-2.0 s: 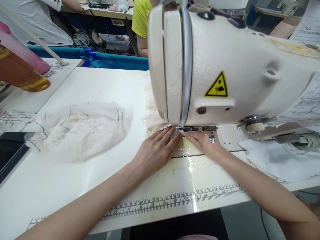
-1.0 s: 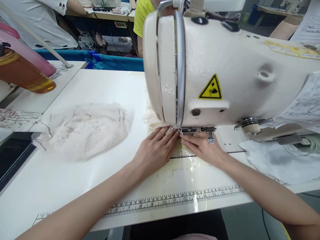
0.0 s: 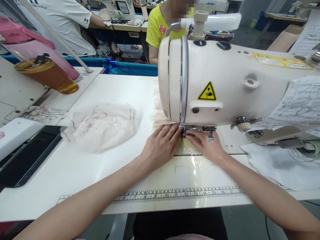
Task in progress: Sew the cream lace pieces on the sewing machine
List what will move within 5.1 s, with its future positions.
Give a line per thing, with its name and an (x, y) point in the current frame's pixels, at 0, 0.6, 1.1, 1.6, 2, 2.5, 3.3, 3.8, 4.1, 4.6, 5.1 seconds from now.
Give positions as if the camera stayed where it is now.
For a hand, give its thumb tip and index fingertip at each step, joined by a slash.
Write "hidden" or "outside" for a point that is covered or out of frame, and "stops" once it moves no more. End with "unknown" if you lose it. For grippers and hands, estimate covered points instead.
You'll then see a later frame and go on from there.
cream lace piece: (102, 128) (98, 128) (98, 130) (67, 137) (36, 155) (171, 177) (171, 177) (178, 171) (176, 164) (174, 157) (175, 157)
left hand: (177, 142)/(181, 130) (121, 130)/(120, 132) (108, 131)/(111, 133) (18, 120)/(51, 124) (43, 135)/(39, 129) (147, 128)/(150, 121) (130, 118)/(129, 102) (186, 161)/(189, 145) (188, 157)/(188, 140) (185, 149)/(185, 134) (185, 149)/(186, 134)
right hand: (188, 137)/(186, 133) (190, 139)/(189, 136) (191, 139)/(189, 135) (191, 139)/(189, 138) (190, 138)/(189, 137) (198, 133)/(189, 134) (195, 140)/(187, 143) (201, 136)/(190, 136) (198, 139)/(187, 138) (193, 139)/(184, 135) (193, 138)/(183, 134)

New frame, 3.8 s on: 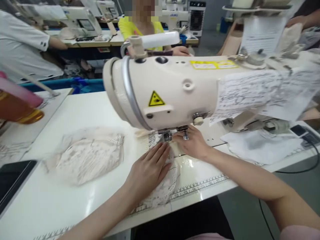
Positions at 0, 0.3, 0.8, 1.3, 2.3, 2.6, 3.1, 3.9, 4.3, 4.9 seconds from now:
cream lace piece: (161, 177) (159, 171) (158, 165) (158, 164) (156, 157) (155, 151) (155, 150) (152, 146) (151, 144) (149, 143)
left hand: (170, 165)/(170, 149) (171, 161)/(169, 145) (167, 154)/(166, 140) (167, 154)/(166, 139) unknown
right hand: (180, 138)/(171, 141) (179, 141)/(168, 143) (175, 143)/(166, 140) (174, 142)/(165, 140) (174, 148)/(169, 153) (168, 164)/(171, 155) (171, 161)/(167, 153) (168, 158)/(166, 158) (170, 154)/(168, 153) (167, 155)/(166, 157)

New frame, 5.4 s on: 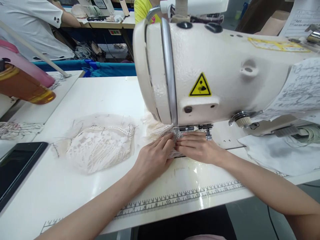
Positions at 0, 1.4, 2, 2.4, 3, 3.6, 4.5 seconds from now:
cream lace piece: (163, 135) (162, 133) (162, 132) (161, 131) (161, 131) (160, 129) (159, 127)
left hand: (170, 149)/(174, 146) (177, 149)/(182, 137) (172, 148)/(176, 143) (173, 149)/(177, 141) (175, 149)/(180, 136) (177, 147)/(181, 135) (171, 146)/(176, 137)
right hand: (182, 148)/(177, 152) (189, 138)/(184, 139) (185, 142)/(178, 144) (186, 142)/(178, 146) (188, 141)/(181, 143) (190, 136)/(184, 135) (185, 142)/(178, 145)

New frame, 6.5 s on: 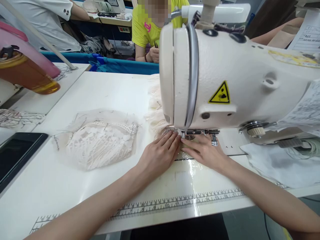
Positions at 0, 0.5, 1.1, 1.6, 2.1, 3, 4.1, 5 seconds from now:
cream lace piece: (162, 125) (161, 124) (162, 121) (164, 118) (166, 121) (166, 121) hidden hidden
cream lace piece: (101, 143) (101, 143) (101, 143) (101, 143) (98, 143) (174, 174) (168, 159) (169, 144)
left hand: (180, 148)/(181, 138) (179, 146)/(181, 135) (173, 134)/(175, 127) (142, 119)/(150, 110) (79, 139)/(86, 144) (181, 160)/(183, 149) (179, 148)/(183, 136) (165, 165)/(167, 154)
right hand: (184, 149)/(182, 140) (183, 149)/(181, 135) (192, 140)/(188, 133) (192, 139)/(191, 132) (190, 139)/(189, 134) (193, 146)/(182, 147) (196, 142)/(184, 140) (191, 148)/(185, 148)

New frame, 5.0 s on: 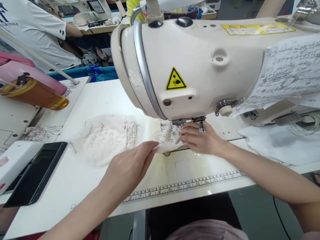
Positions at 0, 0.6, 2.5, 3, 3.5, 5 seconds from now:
cream lace piece: (168, 138) (174, 139) (169, 135) (169, 134) (169, 132) (168, 128)
left hand: (158, 155)/(160, 146) (164, 138)/(170, 142) (174, 142)/(180, 130) (167, 142)/(177, 132) (170, 142)/(176, 131) (175, 141)/(176, 129)

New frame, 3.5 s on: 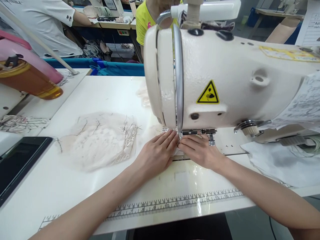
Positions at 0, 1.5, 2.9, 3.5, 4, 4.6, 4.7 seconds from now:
left hand: (173, 150)/(180, 138) (178, 149)/(180, 136) (172, 151)/(170, 157) (175, 158)/(182, 140) (172, 155)/(181, 140) (177, 155)/(183, 137) (177, 154)/(183, 137)
right hand: (188, 145)/(179, 148) (191, 137)/(186, 139) (180, 157)/(179, 159) (181, 158)/(177, 161) (180, 158)/(177, 160) (189, 149)/(183, 155) (190, 147)/(185, 154)

